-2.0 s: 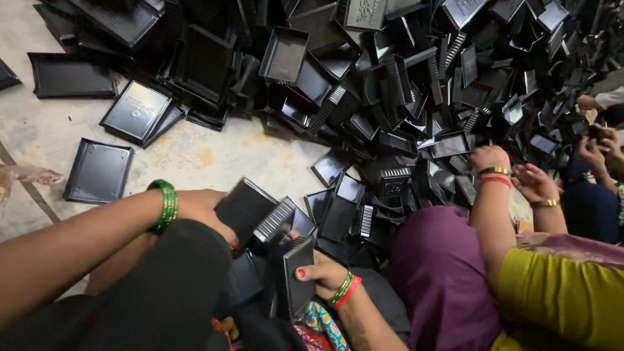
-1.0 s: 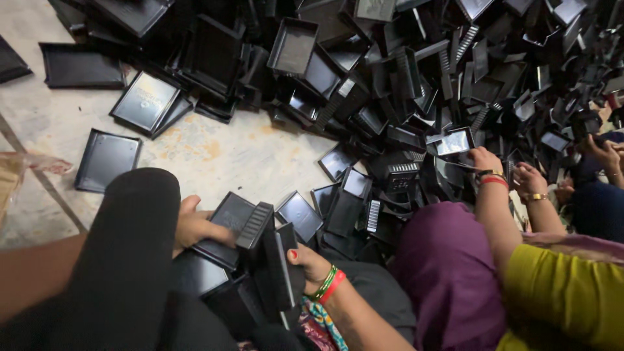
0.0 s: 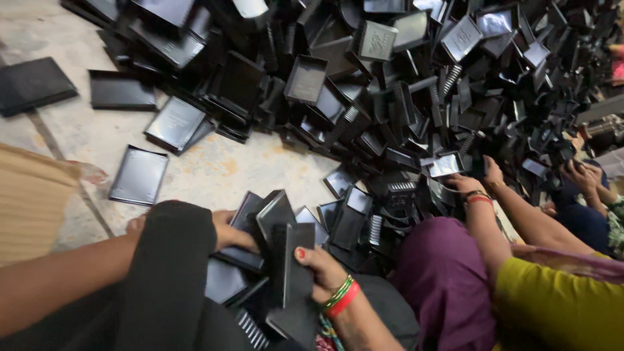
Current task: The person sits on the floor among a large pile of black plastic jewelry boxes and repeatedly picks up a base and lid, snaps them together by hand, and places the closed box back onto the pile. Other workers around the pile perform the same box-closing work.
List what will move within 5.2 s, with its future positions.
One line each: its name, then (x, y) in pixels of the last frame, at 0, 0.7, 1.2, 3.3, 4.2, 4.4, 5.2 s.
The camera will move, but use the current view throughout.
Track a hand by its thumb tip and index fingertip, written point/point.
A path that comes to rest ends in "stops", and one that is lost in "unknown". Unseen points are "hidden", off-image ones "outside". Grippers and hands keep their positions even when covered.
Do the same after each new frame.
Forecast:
bunch of black plastic boxes: (281, 258) (1, 45) hidden hidden hidden hidden hidden
closed black plastic box: hidden hidden hidden (290, 205) (304, 216) (203, 97) hidden
handful of black plastic boxes: hidden hidden hidden (327, 262) (376, 270) (345, 201) hidden
left hand: (261, 248)/(266, 234) (183, 220)/(199, 195) (215, 210)/(212, 203) (283, 226)/(286, 208) (292, 238)/(303, 208) (244, 214)/(248, 161) (213, 224)/(211, 212)

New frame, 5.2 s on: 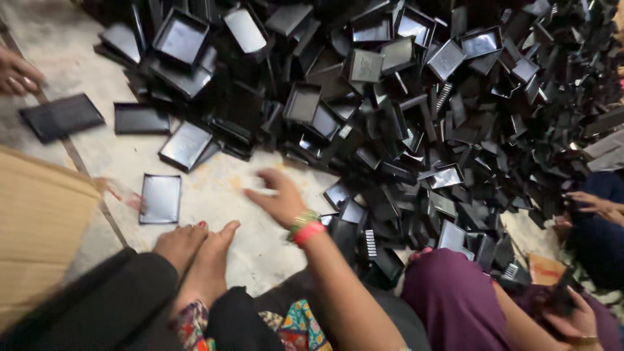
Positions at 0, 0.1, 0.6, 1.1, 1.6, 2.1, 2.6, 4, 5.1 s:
glossy black box lid: (161, 199) (161, 199) (169, 182) (189, 208) (265, 193) (245, 164) (256, 183) (281, 195) (277, 193)
small black box half: hidden hidden (355, 231) (297, 233) (287, 223) (318, 214) (291, 251) stops
black box base: hidden hidden (334, 190) (334, 190) (334, 190) (334, 190) (334, 193) (289, 200) (280, 195)
left hand: (214, 237)/(212, 227) (218, 234)/(210, 216) (186, 197)/(152, 171) (206, 222)/(208, 186) (288, 172)/(270, 173) (276, 144)/(257, 149) (281, 170)/(263, 167) (300, 162)/(288, 175) (289, 183)/(268, 180)
right hand: (236, 197)/(252, 169) (297, 214)/(319, 195) (356, 233)/(355, 224) (286, 249)/(310, 217) (278, 228)/(297, 199) (312, 211)/(307, 193) (323, 221)/(327, 217) (309, 179)/(286, 169) (289, 192)/(281, 190)

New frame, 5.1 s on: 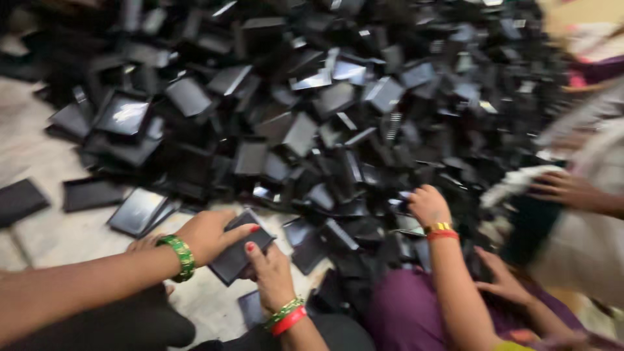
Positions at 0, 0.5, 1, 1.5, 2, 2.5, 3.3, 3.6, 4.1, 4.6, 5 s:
glossy black box lid: (239, 248) outside outside outside (480, 281) (190, 252) (183, 274) stops
small black box half: (252, 309) (252, 309) (252, 309) (252, 309) (252, 309) (260, 307) (271, 304) (258, 309) (265, 266) (243, 246) (207, 237)
black box base: (241, 251) (415, 343) (448, 311) (477, 318) (472, 270) (197, 250) (187, 276) (187, 276) (187, 276) hidden hidden
ribbed black box base: hidden hidden hidden hidden hidden hidden hidden hidden (137, 167) (211, 243) (208, 248)
left hand: (252, 235)/(233, 234) (433, 304)/(413, 278) (384, 310)/(387, 275) (279, 337)/(303, 315) (39, 277)/(80, 249) (169, 200)/(140, 191) (173, 145)/(97, 104) (161, 133)/(109, 100) (144, 193)/(121, 159) (213, 220)/(231, 216) (214, 230)/(233, 231)
right hand: (251, 245)/(246, 243) (418, 296)/(395, 269) (480, 293)/(463, 267) (518, 290)/(484, 270) (500, 254)/(491, 245) (214, 236)/(232, 230) (270, 292)/(305, 262) (241, 324)/(273, 282) (259, 280)/(283, 281) (232, 240)/(257, 221) (203, 205)/(232, 187)

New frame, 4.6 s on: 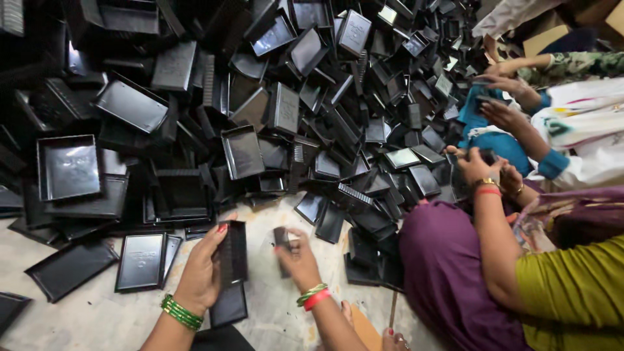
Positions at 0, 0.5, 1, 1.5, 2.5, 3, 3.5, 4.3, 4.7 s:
small black box half: (283, 250) (245, 257) (243, 283) hidden hidden hidden hidden hidden hidden
ribbed black box base: (232, 252) (239, 262) (237, 286) (212, 334) stops
deep black box tray: (69, 167) (69, 167) (69, 167) (137, 196) (240, 242) (262, 243) (270, 303) stops
flat black box lid: (331, 223) (331, 223) (331, 223) (324, 217) (254, 232) (270, 241) (274, 300) (274, 300) hidden
black lid with embossed logo: (141, 261) (141, 261) (141, 261) (141, 261) (141, 261) (141, 261) (141, 261) (148, 243) (227, 243)
ribbed black box base: hidden hidden hidden hidden (299, 204) (299, 204) (299, 204) (307, 241) (242, 235)
left hand: (223, 229)/(238, 217) (228, 239)/(244, 229) (239, 247)/(222, 259) unknown
right hand: (260, 244)/(273, 214) (226, 228)/(243, 195) (241, 231)/(250, 245) (300, 208)/(329, 198) (244, 240)/(257, 201) (274, 224)/(276, 215) (271, 249)/(287, 237) (311, 233)/(307, 219) (251, 216)/(248, 202)

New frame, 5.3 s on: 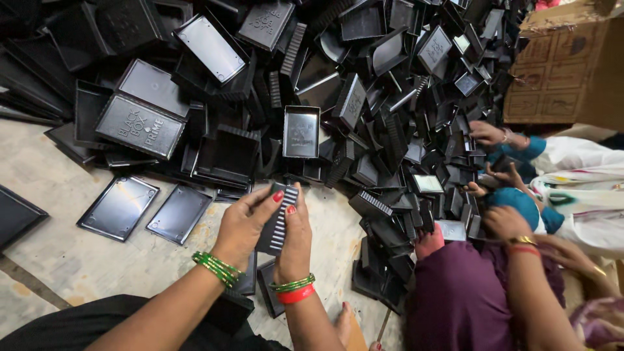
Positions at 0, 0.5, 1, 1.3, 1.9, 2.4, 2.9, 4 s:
black lid with embossed logo: (275, 219) (275, 221) (258, 238) (278, 283) (279, 292) (279, 292) (279, 292) hidden
ribbed black box base: (284, 218) (280, 221) (260, 239) (278, 283) (279, 292) (279, 292) (279, 292) hidden
flat black box lid: (179, 214) (179, 214) (179, 214) (179, 214) (201, 187) (277, 192) (275, 219) (283, 272)
small black box half: hidden hidden hidden hidden (360, 204) (320, 227) (289, 208) (284, 272)
left hand: (276, 197)/(281, 192) (282, 206)/(279, 194) (266, 190)/(245, 210) (241, 217)/(204, 202) (207, 214)/(185, 163) (271, 198)/(267, 171) (280, 194)/(285, 183) (280, 215)/(245, 216)
right hand: (290, 201)/(295, 174) (291, 206)/(292, 180) (269, 227)/(264, 220) (279, 265)/(279, 264) (355, 206)/(364, 195) (307, 223)/(325, 202) (285, 205)/(295, 179) (294, 257)/(291, 253)

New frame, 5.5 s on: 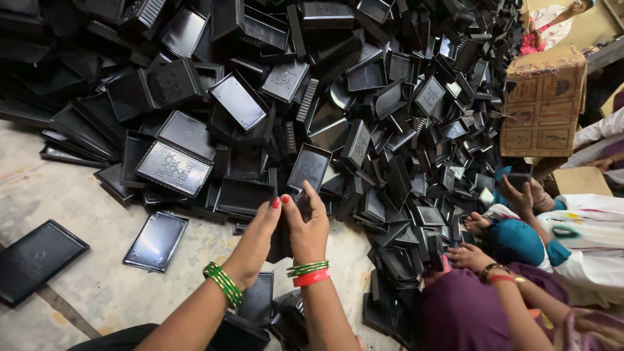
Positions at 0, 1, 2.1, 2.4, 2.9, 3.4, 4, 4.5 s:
small black plastic box: (282, 232) (288, 241) (308, 324) (299, 321) (299, 321) (299, 321) hidden hidden
black lid embossed Black Box Prime: (174, 169) (174, 169) (174, 169) (171, 165) (167, 175) (218, 172) (271, 220) (273, 227)
black box base: (244, 197) (244, 197) (244, 197) (244, 197) (244, 199) (284, 191) (286, 219) (280, 226)
left hand: (273, 204)/(288, 201) (276, 213)/(287, 206) (207, 205)/(206, 171) (172, 183)/(189, 152) (193, 196)/(186, 153) (225, 166)/(214, 151) (268, 196)/(288, 203) (267, 202)/(285, 199)
right hand: (287, 199)/(302, 182) (294, 210)/(296, 198) (310, 295)/(315, 292) (294, 293)/(305, 278) (250, 190)/(259, 178) (273, 177)/(284, 169) (293, 212)/(290, 198) (285, 212)/(291, 191)

